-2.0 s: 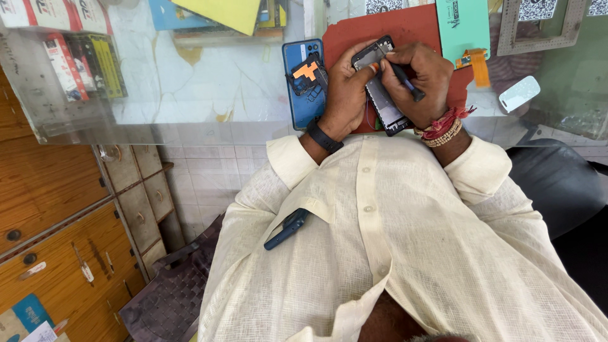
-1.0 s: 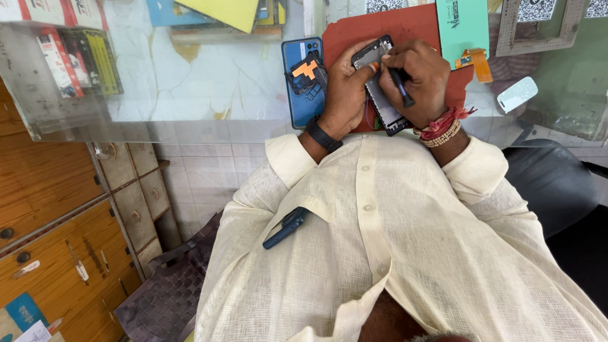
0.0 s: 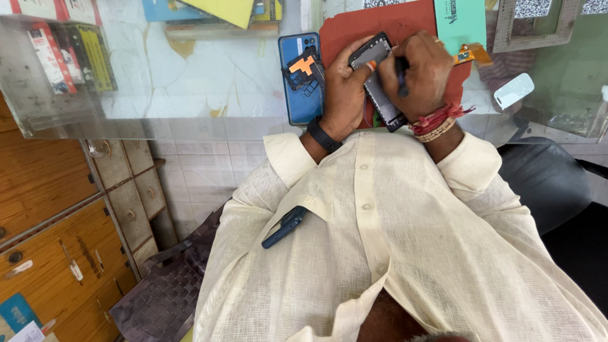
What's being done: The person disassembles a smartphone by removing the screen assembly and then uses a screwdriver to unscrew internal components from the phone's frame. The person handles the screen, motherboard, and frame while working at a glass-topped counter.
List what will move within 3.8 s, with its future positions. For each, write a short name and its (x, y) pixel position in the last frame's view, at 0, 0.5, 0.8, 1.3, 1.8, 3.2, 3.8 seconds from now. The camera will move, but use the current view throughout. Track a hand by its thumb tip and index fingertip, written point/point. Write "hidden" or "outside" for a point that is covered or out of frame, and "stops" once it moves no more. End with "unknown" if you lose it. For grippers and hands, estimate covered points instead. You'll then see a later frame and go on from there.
black and silver smartphone frame: (382, 82) (382, 73) (386, 74) (375, 58) (376, 37) (387, 54) (390, 53)
dark purple precision screwdriver: (401, 73) (424, 81) (422, 59) (435, 59) hidden (376, 84) (373, 91)
left hand: (372, 66)/(375, 38) (371, 61)/(370, 32) (378, 69)/(379, 38) (363, 60)/(356, 24) (338, 48)/(336, 37) (356, 79)/(361, 67) (356, 81)/(359, 65)
right hand: (387, 56)/(396, 56) (404, 46)/(412, 38) (388, 44)/(401, 28) (408, 35)/(419, 35) unknown

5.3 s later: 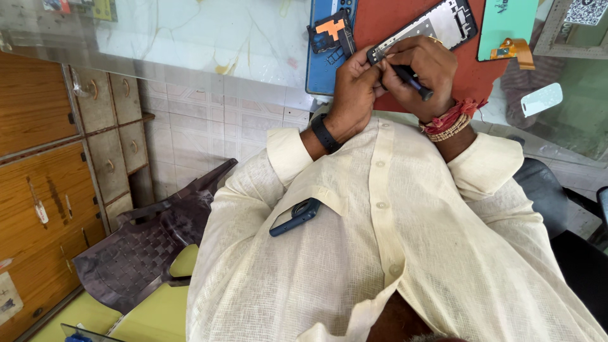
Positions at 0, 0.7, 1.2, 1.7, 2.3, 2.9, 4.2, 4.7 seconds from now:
dark purple precision screwdriver: (408, 78) (422, 67) (409, 76) (416, 71) (409, 73) (460, 42) (475, 39) (453, 62)
left hand: (382, 62)/(390, 51) (382, 62)/(389, 47) (382, 61)/(390, 47) (383, 62)/(392, 46) (382, 61)/(390, 48) (382, 66)/(388, 49) (404, 62)/(407, 46) (404, 65)/(411, 39)
right hand: (382, 62)/(392, 61) (393, 52)/(402, 52) (393, 54)/(400, 53) (393, 51)/(402, 54) (383, 60)/(394, 58) (424, 31)/(434, 28) (444, 27)/(453, 23) (436, 32)/(446, 30)

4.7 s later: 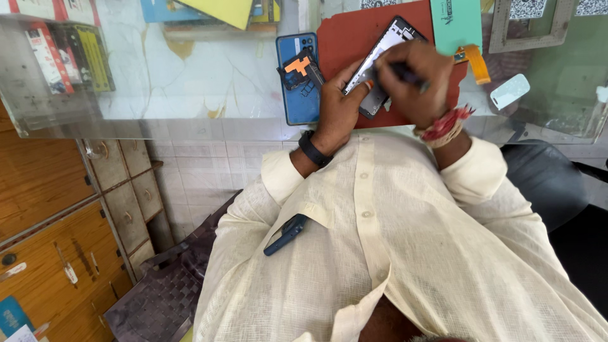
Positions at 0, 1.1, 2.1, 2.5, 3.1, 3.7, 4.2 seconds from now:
dark purple precision screwdriver: (405, 74) (393, 88) (429, 28) (422, 41) (417, 43) (421, 45) (415, 46)
right hand: (383, 52)/(392, 49) (377, 62)/(383, 60) (392, 27)/(403, 29) (399, 26)/(409, 24) stops

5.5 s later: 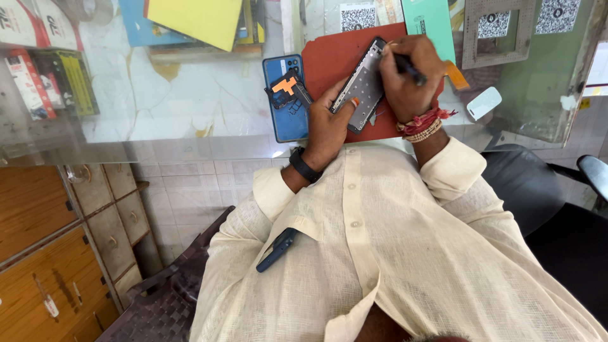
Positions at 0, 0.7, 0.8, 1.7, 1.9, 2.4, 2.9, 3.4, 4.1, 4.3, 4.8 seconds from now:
black and silver smartphone frame: (369, 84) (365, 92) (366, 91) (327, 58) (377, 77) (368, 103) (371, 105) stops
dark purple precision screwdriver: (406, 66) (406, 68) (390, 84) (414, 91) (416, 85) (416, 82) (386, 84) (384, 91) (380, 98) stops
left hand: (354, 100)/(354, 78) (346, 119)/(347, 88) (343, 123)/(348, 91) (322, 89)/(306, 57) (355, 107)/(352, 76) (361, 93)/(367, 88) (362, 96)/(359, 76) (363, 95)/(362, 80) stops
right hand: (387, 48)/(395, 50) (391, 52)/(393, 47) (393, 62)/(396, 54) (390, 89)/(390, 89) (387, 89)/(388, 73) (393, 83)/(400, 80) (369, 79)/(371, 74) (363, 86)/(370, 80) (359, 91)/(366, 85) (357, 92)/(365, 87) (363, 91)/(370, 86)

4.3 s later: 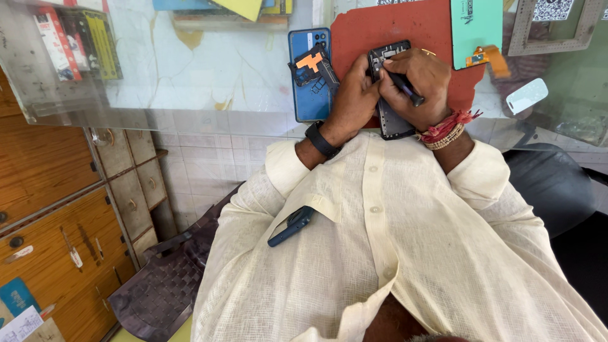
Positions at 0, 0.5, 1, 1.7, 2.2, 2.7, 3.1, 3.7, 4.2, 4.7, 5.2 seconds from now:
dark purple precision screwdriver: (402, 85) (405, 84) (414, 82) (421, 79) (411, 83) (427, 55) (428, 70) (402, 76) (397, 72) (407, 78) (406, 73)
right hand: (381, 73)/(390, 67) (387, 72)/(396, 67) (397, 65)/(407, 62) (407, 59)/(417, 60) (394, 66)/(401, 60) (419, 43)/(422, 37) (403, 61)/(412, 50) (379, 69)/(386, 61) (381, 63)/(388, 57) (385, 72)/(391, 64) (381, 68)/(385, 60)

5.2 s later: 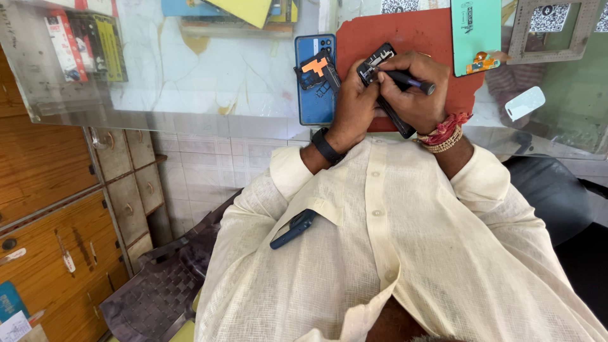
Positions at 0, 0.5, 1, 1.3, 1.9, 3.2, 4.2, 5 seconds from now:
black and silver smartphone frame: (395, 90) (394, 92) (401, 88) (364, 98) (344, 105) (395, 96) stops
dark purple precision screwdriver: (407, 80) (405, 82) (418, 66) (381, 69) (365, 70) (428, 51) (417, 66) (430, 56)
left hand: (380, 75)/(383, 65) (380, 80)/(379, 62) (384, 81)/(383, 61) (352, 84)/(347, 68) (325, 101)/(323, 88) (382, 86)/(380, 69) stops
right hand: (382, 75)/(386, 67) (386, 66)/(391, 61) (398, 56)/(406, 50) (362, 65)/(365, 56) (337, 72)/(344, 76) (400, 42)/(399, 50) (388, 61)/(393, 59) (400, 46)/(405, 52)

